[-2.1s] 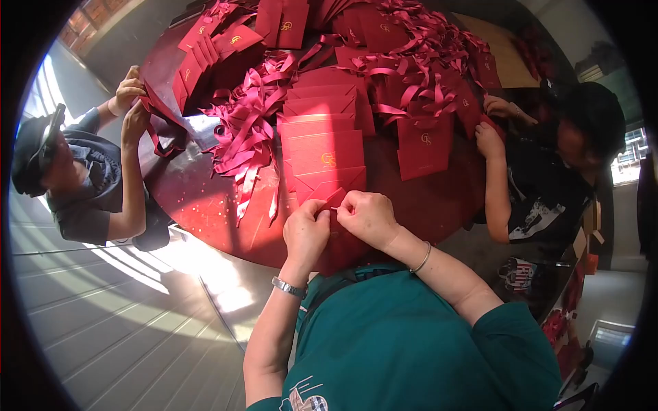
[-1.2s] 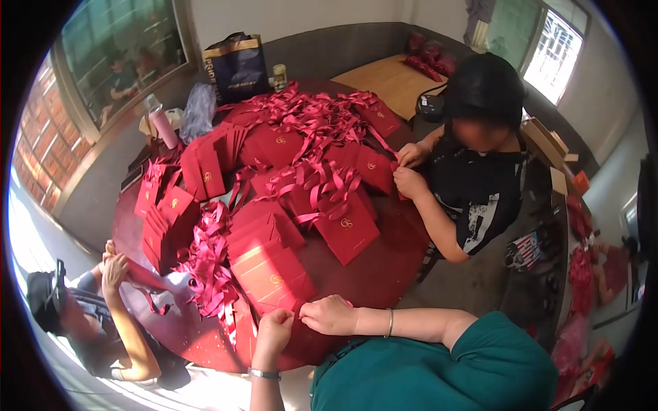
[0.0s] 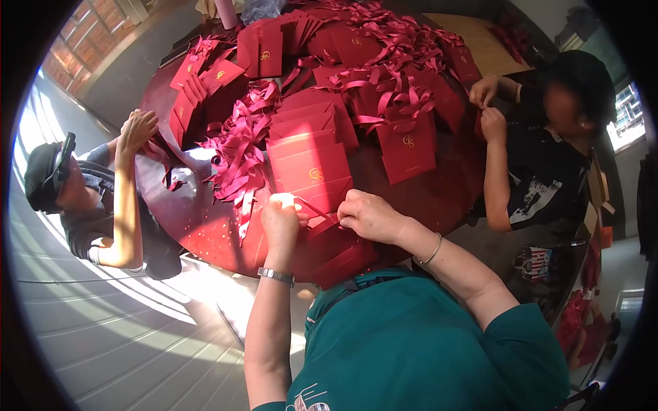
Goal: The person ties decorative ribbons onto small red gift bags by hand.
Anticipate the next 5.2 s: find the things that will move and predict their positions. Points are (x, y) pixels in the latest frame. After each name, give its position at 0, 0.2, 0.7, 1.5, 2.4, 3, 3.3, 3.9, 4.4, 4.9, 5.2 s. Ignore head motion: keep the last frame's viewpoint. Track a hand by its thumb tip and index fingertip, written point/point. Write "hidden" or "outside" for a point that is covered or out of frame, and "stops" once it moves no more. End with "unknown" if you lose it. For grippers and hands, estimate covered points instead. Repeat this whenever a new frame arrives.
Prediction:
left hand: (290, 202)/(295, 200) (291, 203)/(294, 196) (302, 242)/(300, 229) (305, 240)/(297, 235) (317, 238)/(313, 233) (316, 238)/(317, 233) (314, 235)/(315, 233) (314, 236)/(319, 235) (317, 239)/(317, 234) (317, 243)/(319, 236) (312, 237)/(311, 235)
right hand: (343, 224)/(345, 222) (344, 223)/(345, 222) (353, 237)/(347, 232) (362, 234)/(360, 232) (337, 249)/(338, 246) (336, 240)/(337, 234) (330, 241)/(332, 238) (329, 238)/(333, 236) (328, 233)/(333, 234) (327, 232)/(329, 235) (318, 237)/(319, 235)

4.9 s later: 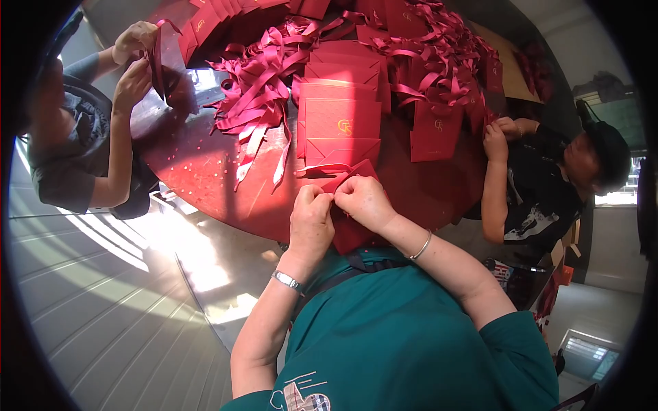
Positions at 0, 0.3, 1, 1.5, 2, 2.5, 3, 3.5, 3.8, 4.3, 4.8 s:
small red gift bag with gold logo: (347, 208) (350, 206) (350, 207) (349, 205) (350, 206) (354, 202) (354, 208) (355, 208) (353, 207) (370, 217) (366, 215)
crimson satin ribbon: (327, 170) (326, 171) (326, 173) (327, 174) (332, 176) (317, 180) (338, 189) (345, 184) (340, 187) (370, 206) (373, 180)
left hand: (326, 204)/(331, 197) (320, 196)/(319, 194) (320, 198)/(319, 194) (320, 200)/(320, 199) (321, 206)/(320, 202) (288, 169)/(285, 161) (321, 198)/(326, 183) (323, 200)/(326, 187) (318, 201)/(319, 190) (340, 211)/(348, 201) (330, 203)/(334, 197)
right hand: (338, 194)/(338, 197) (329, 197)/(329, 195) (335, 197)/(333, 194) (333, 202)/(330, 189) (335, 212)/(331, 200) (339, 215)/(323, 191) (375, 192)/(367, 176) (359, 183)/(365, 175) (371, 190)/(378, 167) (363, 175)/(373, 171) (389, 134)/(383, 147)

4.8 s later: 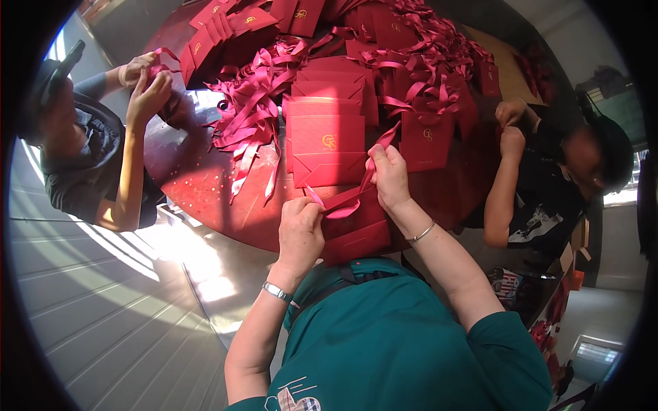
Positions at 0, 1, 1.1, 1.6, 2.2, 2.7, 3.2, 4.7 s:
small red gift bag with gold logo: (353, 226) (355, 230) (355, 231) (351, 228) (352, 229) (371, 186) (360, 205) (343, 225)
crimson satin ribbon: (357, 192) (326, 198) (325, 193) (336, 199) (341, 203) (335, 181) (327, 151) (339, 162)
crimson satin ribbon: (271, 180) (271, 180) (271, 180) (271, 180) (271, 180) (263, 177) (273, 174) (340, 197)
left hand: (319, 215)/(322, 209) (324, 221)/(335, 211) (328, 218)/(336, 211) (318, 208)/(320, 198) (315, 211)/(317, 203) (257, 192)/(252, 183) (273, 197)/(274, 182) (329, 197)/(332, 191)
right hand: (375, 146)/(371, 159) (308, 194)/(318, 195) (306, 175)/(317, 179) (351, 194)/(347, 186) (370, 209)/(367, 204) (402, 193)/(399, 166) (295, 204)/(279, 180) (347, 196)/(350, 193)

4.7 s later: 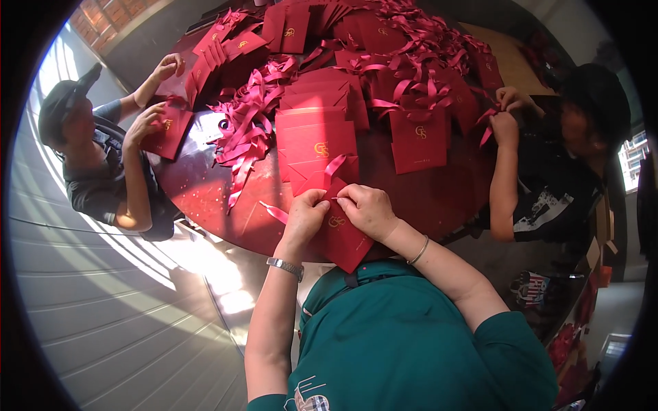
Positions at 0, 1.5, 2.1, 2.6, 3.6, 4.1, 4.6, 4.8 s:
small red gift bag with gold logo: (339, 228) (387, 210) (398, 206) (382, 218) (331, 215) (325, 209) (328, 215) (330, 215)
crimson satin ribbon: (333, 167) hidden hidden hidden (301, 167) (296, 164) (306, 171) (306, 170)
crimson satin ribbon: (331, 199) (361, 213) hidden hidden (347, 207) (352, 206) (350, 211) (332, 210)
left hand: (326, 202)/(330, 196) (347, 202)/(348, 190) (361, 205)/(361, 198) (367, 212)/(369, 211) (315, 190)/(316, 182) (303, 184)/(303, 178) (293, 194)/(290, 180) (288, 216)/(284, 202)
right hand: (341, 199)/(344, 197) (352, 192)/(345, 190) (373, 196)/(368, 195) (378, 204)/(375, 201) (384, 201)/(380, 197) (392, 242)/(383, 232) (396, 254)/(389, 245) (370, 233)/(362, 230)

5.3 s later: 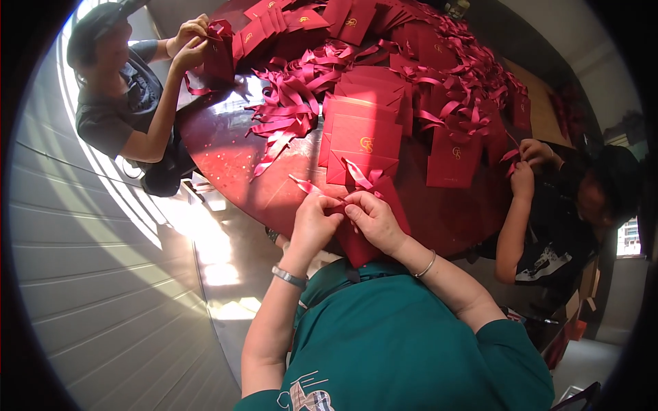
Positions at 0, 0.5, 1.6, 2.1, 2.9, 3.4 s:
small red gift bag with gold logo: (368, 221) (368, 216) (361, 209) (340, 191) (335, 190) (334, 191)
crimson satin ribbon: (359, 176) (353, 171) (338, 167) (325, 154) stops
crimson satin ribbon: (355, 203) (363, 200) (350, 190) (349, 166) (343, 164) (343, 165)
left hand: (338, 214)/(334, 203) (332, 199)/(331, 202) (324, 200)/(330, 203) (306, 175)/(308, 179) (304, 176)/(306, 176) (302, 175)/(303, 176)
right hand: (348, 207)/(345, 206) (354, 210)/(354, 206) (343, 198)/(346, 196) (326, 183)/(329, 181) (322, 175)/(327, 175) (320, 176)/(324, 177)

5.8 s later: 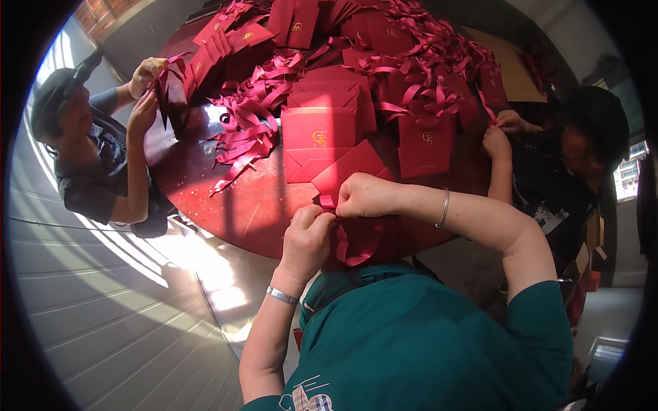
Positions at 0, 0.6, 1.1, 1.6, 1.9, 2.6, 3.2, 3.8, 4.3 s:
small red gift bag with gold logo: (352, 234) (359, 234) (366, 235) (360, 237) (364, 238) (359, 239) (363, 243) (350, 242) (330, 240)
crimson satin ribbon: (352, 252) (358, 251) (357, 213) (349, 211) (356, 208) (348, 200) (345, 214) (333, 202) (315, 213)
left hand: (328, 223)/(332, 216) (339, 226)/(343, 218) (335, 220)/(339, 215) (329, 222)/(329, 217) (340, 222)/(344, 206) (357, 217)/(355, 215) (350, 241)/(356, 228) (338, 232)/(338, 215) (289, 239)/(277, 228)
right hand: (339, 214)/(348, 216) (350, 219)/(356, 219) (353, 162)/(356, 162) (375, 160)/(366, 154) (384, 198)/(374, 192) (371, 191)/(363, 188) (357, 206)/(351, 206) (344, 182)/(344, 179) (363, 224)/(365, 210)

